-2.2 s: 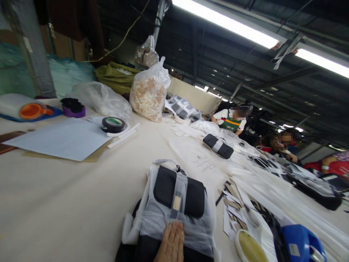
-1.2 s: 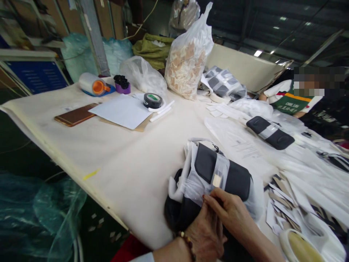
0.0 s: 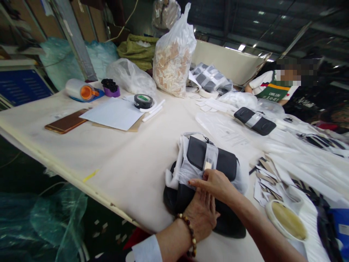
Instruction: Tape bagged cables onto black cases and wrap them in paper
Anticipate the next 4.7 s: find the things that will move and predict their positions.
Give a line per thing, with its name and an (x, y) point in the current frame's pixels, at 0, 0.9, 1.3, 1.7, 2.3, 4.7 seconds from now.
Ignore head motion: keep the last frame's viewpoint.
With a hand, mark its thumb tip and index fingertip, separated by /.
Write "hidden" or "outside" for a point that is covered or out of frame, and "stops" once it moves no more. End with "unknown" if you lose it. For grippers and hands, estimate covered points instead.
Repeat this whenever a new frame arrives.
left hand: (220, 212)/(211, 192) (214, 212)/(209, 190) (213, 212)/(209, 190) (211, 212)/(208, 191) (211, 211)/(212, 195) (215, 213)/(211, 195)
right hand: (192, 180)/(204, 185) (200, 179)/(203, 176) (200, 178)/(207, 181) (207, 180)/(212, 184) (211, 195)/(203, 181) (222, 208)/(217, 215)

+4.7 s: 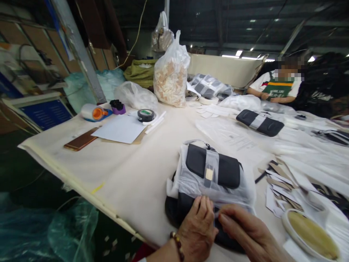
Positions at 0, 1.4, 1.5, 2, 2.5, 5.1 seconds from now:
black backpack-style case with white wrapping: (210, 191) (210, 190) (207, 189) (207, 190) (217, 197) (203, 188)
left hand: (221, 226)/(216, 205) (217, 228)/(212, 202) (217, 228)/(212, 202) (212, 226)/(209, 204) (195, 204)/(197, 184) (177, 162)/(180, 155)
right hand: (221, 217)/(218, 226) (199, 189)/(203, 201) (200, 189)/(205, 196) (213, 193)/(218, 196) (268, 226)/(268, 218) (245, 182)/(241, 169)

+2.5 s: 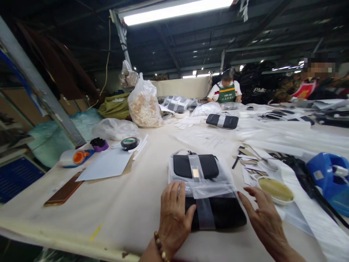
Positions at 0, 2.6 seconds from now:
left hand: (190, 203)/(186, 185) (168, 176)/(169, 169)
right hand: (241, 195)/(243, 190) (225, 171)/(219, 162)

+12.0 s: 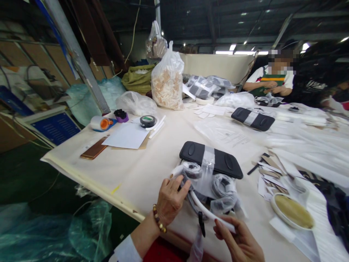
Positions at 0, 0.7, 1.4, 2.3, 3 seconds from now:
black backpack-style case with white wrapping: (207, 182) (206, 178) (206, 177) (206, 177) (202, 175)
left hand: (184, 186)/(190, 181) (209, 216)/(209, 215) (204, 208)/(205, 212) (205, 211)/(207, 206) (208, 213)/(207, 208)
right hand: (217, 222)/(217, 220) (210, 214)/(209, 210) (232, 211)/(218, 202) (226, 208)/(219, 200) (297, 218)/(295, 212)

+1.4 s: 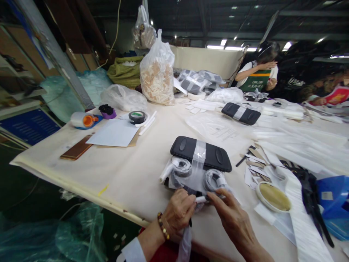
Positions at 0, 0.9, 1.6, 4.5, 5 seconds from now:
left hand: (196, 202)/(197, 205) (196, 205)/(199, 200) (199, 206)/(198, 202) (203, 205)/(200, 209) (202, 210)/(202, 202)
right hand: (221, 203)/(209, 195) (216, 201)/(210, 194) (278, 204)/(277, 198) (201, 209)/(196, 214) (196, 210)/(193, 209)

